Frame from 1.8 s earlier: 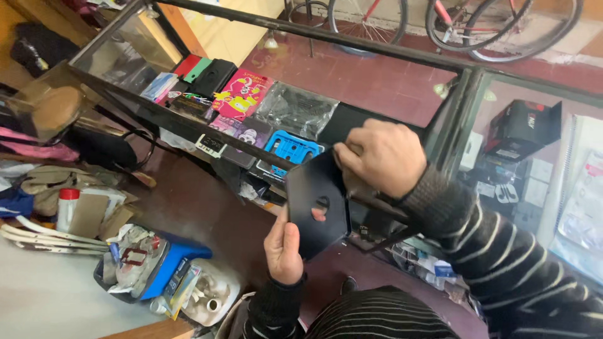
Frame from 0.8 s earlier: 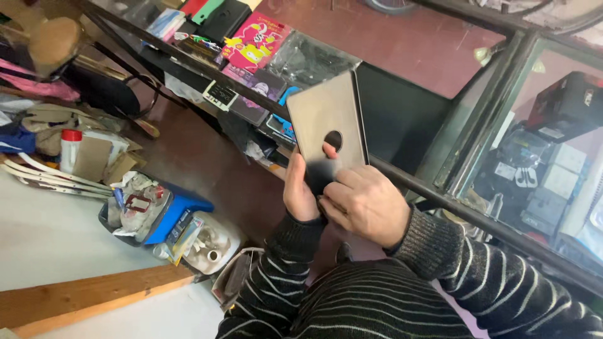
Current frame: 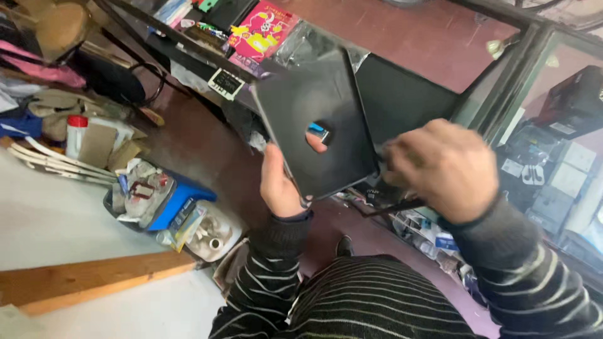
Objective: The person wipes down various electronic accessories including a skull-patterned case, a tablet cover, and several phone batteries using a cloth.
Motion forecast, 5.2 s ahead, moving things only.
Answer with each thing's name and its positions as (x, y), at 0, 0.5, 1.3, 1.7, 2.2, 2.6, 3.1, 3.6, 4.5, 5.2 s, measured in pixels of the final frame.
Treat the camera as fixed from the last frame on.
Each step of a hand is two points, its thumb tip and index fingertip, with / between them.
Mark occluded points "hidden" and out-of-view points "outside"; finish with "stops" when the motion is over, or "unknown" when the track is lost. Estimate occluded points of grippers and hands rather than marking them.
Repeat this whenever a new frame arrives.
black tablet cover with round hole: (317, 127) (345, 147) (358, 173) (361, 150) (350, 178) (340, 156) (319, 163) (308, 178) (290, 199) (278, 147)
brown cleaning cloth: (388, 174) (406, 232) (433, 138) (370, 177) (370, 154) (352, 180) (375, 243) (378, 246) (382, 250) (318, 184)
left hand: (270, 148)/(305, 136) (301, 165)/(289, 124) (325, 169)/(345, 170) (330, 137)/(333, 150) (312, 159)/(342, 165) (298, 147)/(330, 151) (271, 159)/(290, 147) (225, 193)/(257, 157) (245, 210)/(249, 195) (241, 151)/(244, 149)
right hand: (398, 149)/(406, 149) (405, 187)/(405, 212) (445, 148)/(447, 97) (332, 215)/(319, 198) (352, 121)/(345, 107) (337, 209)/(330, 196) (365, 206)/(349, 189) (361, 204)/(352, 184) (365, 219)/(351, 204) (306, 151)/(300, 156)

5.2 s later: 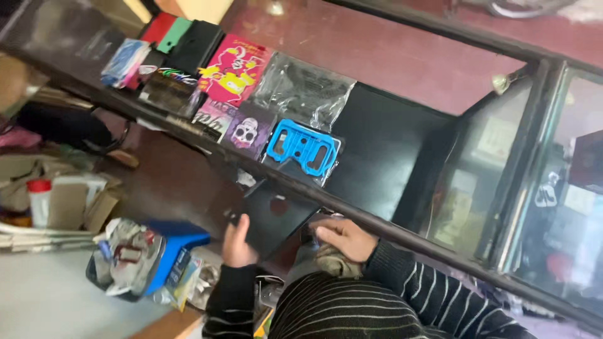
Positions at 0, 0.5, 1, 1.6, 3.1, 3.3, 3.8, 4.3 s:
black tablet cover with round hole: (278, 205) (304, 167) (287, 157) (224, 118) (188, 79) (181, 79) (145, 76) (167, 74)
brown cleaning cloth: (337, 261) (328, 237) (317, 218) (245, 167) (215, 137) (210, 145) (209, 150) (208, 155)
left hand: (237, 220)/(240, 214) (286, 190)/(288, 184) (265, 189)/(266, 190) (224, 155)/(224, 160) (184, 118)/(184, 122) (174, 115)/(172, 119) (137, 110)/(142, 117) (155, 109)/(154, 117)
right hand: (318, 226)/(309, 227) (323, 199)/(327, 216) (311, 185)/(323, 198) (245, 151)/(244, 159) (210, 117)/(213, 123) (204, 123)/(207, 128) (207, 153)/(208, 158) (209, 145)/(211, 149)

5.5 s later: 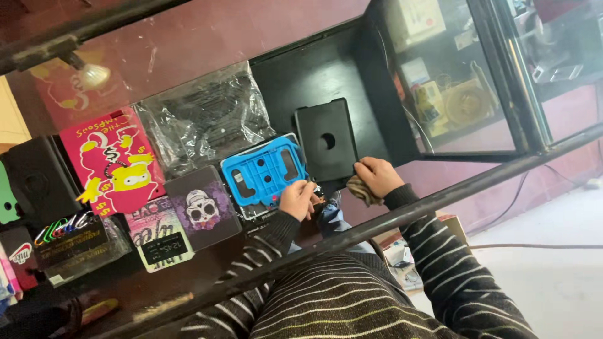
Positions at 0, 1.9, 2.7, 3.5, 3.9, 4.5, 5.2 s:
black tablet cover with round hole: (327, 141) hidden (370, 179) hidden hidden hidden hidden
brown cleaning cloth: (363, 189) (530, 175) (336, 295) outside outside outside outside
right hand: (356, 166)/(358, 172) (537, 162)/(515, 161) (341, 293)/(323, 288) outside outside outside outside

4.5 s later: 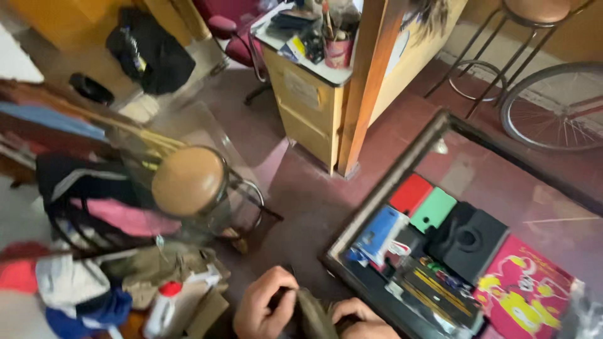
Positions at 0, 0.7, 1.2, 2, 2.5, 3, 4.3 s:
brown cleaning cloth: (313, 317) (295, 166) (307, 137) (326, 145) (325, 146) (325, 152) (328, 143)
black phone battery: hidden hidden hidden hidden hidden (315, 38) (324, 66)
left hand: (292, 290)/(295, 293) (273, 143)/(277, 140) (271, 70)/(274, 52) (322, 53)/(320, 50) (318, 54)/(318, 58) (316, 39)/(317, 42) (330, 72)/(336, 66)
right hand: outside/(335, 337) (301, 183)/(306, 160) (307, 148)/(301, 124) (320, 147)/(327, 139) (321, 150)/(325, 138) (333, 163)/(327, 137) (331, 153)/(329, 132)

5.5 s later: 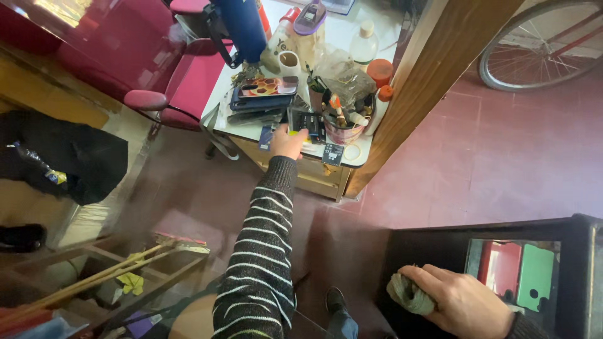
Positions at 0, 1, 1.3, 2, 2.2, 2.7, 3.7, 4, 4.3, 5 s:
brown cleaning cloth: (410, 292) (411, 291) (410, 290) (423, 268) (404, 267) (398, 284) (289, 188) (296, 191) (295, 184) (300, 187)
white and yellow battery packet: (300, 129) (307, 143) (305, 148) (364, 237) (366, 262) (333, 306) (248, 230) (249, 184) (243, 154) (242, 134)
blue battery package: (268, 137) (268, 137) (268, 137) (268, 137) (268, 137) (268, 137) (268, 137) (280, 144) (282, 139) (285, 141)
black phone battery: (316, 128) (318, 139) stops
left hand: (303, 130)/(296, 129) (306, 144)/(284, 132) (303, 152)/(287, 145) (367, 241)/(355, 218) (367, 267)/(357, 239) (338, 285)/(337, 274) (248, 221)/(246, 217) (256, 175)/(243, 172) (253, 145)/(245, 144) (251, 131)/(240, 122)
right hand: (417, 307)/(400, 271) (422, 305)/(401, 271) (418, 304)/(400, 271) (389, 240)/(401, 251) (377, 251)/(385, 253) (384, 265)/(369, 266) (288, 161)/(288, 166) (293, 157)/(294, 156) stops

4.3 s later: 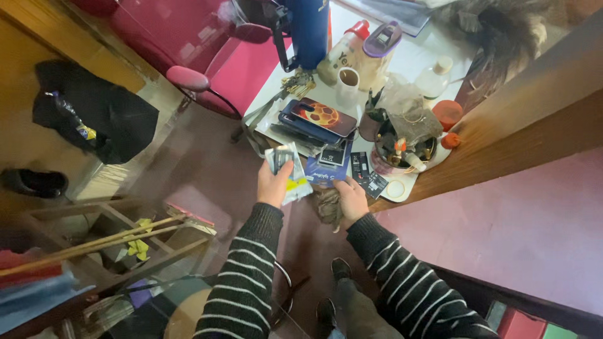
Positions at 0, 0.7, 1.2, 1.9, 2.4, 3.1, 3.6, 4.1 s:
brown cleaning cloth: (329, 207) (334, 213) (348, 227) hidden hidden hidden hidden hidden
white and yellow battery packet: (289, 173) (292, 155) (293, 203) (298, 208) (296, 210) (305, 211) (312, 210) (316, 218)
blue battery package: (329, 162) (329, 163) (322, 168) (322, 168) (322, 168) (316, 174) (306, 168) (306, 165)
black battery with pale edge: (333, 153) (334, 149) (320, 149) (320, 149) (312, 142) hidden hidden (326, 161)
phone case with orange pattern: (323, 116) (338, 100) (336, 100) (333, 99) (341, 87) stops
left hand: (298, 163)/(289, 158) (300, 149)/(289, 136) (297, 190)/(283, 184) (311, 193)/(292, 188) (304, 195)/(287, 191) (307, 196)/(295, 188) (304, 186)/(293, 185) (313, 195)/(305, 185)
right hand: (333, 179)/(335, 172) (333, 184)/(333, 176) (327, 195)/(338, 205) (323, 133)/(331, 123) (313, 149)/(325, 130) (311, 140)/(320, 138) (311, 135)/(313, 129) (306, 188)/(304, 164)

